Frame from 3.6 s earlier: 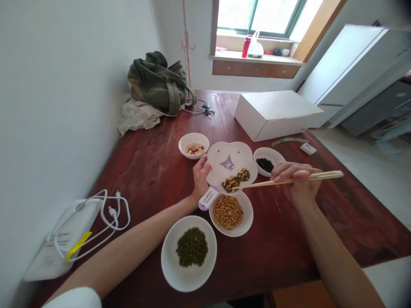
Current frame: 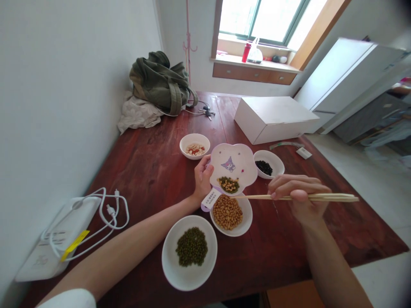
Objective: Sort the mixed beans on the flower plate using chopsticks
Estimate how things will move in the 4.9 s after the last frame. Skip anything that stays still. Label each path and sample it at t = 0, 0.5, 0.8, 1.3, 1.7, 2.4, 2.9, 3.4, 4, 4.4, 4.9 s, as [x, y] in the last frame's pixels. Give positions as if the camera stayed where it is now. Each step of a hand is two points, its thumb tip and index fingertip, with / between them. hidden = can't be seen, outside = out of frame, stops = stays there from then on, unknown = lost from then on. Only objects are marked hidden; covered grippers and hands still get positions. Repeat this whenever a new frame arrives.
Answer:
pair of wooden chopsticks: [298, 198] [289, 190] [288, 177] [292, 179] [288, 170] [283, 181] [279, 182] [278, 182] [275, 181] stops
right hand: [293, 196]/[276, 202] [278, 183]/[269, 195] [272, 180]/[271, 187] [289, 176]/[275, 186] [281, 164]/[274, 177] [287, 173]/[272, 183] stops

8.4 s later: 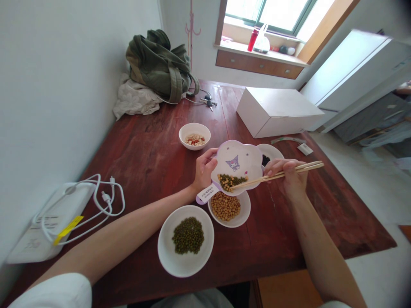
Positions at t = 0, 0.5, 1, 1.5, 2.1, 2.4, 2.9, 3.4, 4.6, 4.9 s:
right hand: [288, 164]/[269, 175] [290, 164]/[269, 177] [290, 163]/[270, 174] [287, 165]/[267, 176] [295, 162]/[273, 176] [292, 166]/[270, 177] [284, 169]/[267, 180] [288, 167]/[268, 176] [300, 164]/[277, 178] [291, 167]/[271, 178]

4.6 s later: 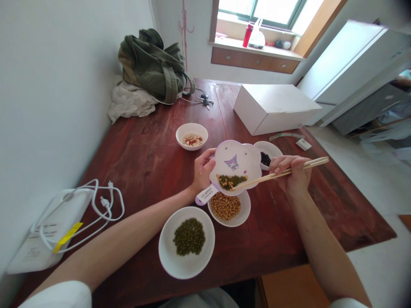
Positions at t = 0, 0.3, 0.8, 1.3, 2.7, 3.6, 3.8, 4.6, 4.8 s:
right hand: [298, 161]/[275, 176] [289, 164]/[270, 175] [288, 168]/[269, 177] [297, 165]/[272, 177] [285, 162]/[267, 172] [289, 162]/[270, 175] stops

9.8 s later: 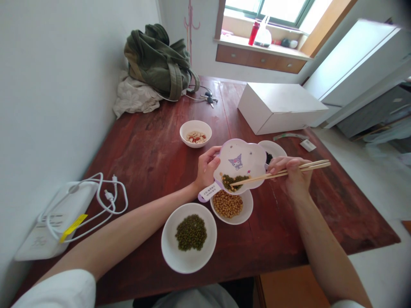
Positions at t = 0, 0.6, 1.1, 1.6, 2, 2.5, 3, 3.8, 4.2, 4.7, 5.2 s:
right hand: [292, 162]/[272, 173] [296, 162]/[276, 173] [291, 164]/[270, 173] [296, 162]/[276, 175] [301, 160]/[279, 173] [299, 163]/[276, 176] [298, 163]/[276, 177] [306, 161]/[281, 175] [300, 163]/[280, 177] [303, 162]/[279, 177] [305, 161]/[278, 177]

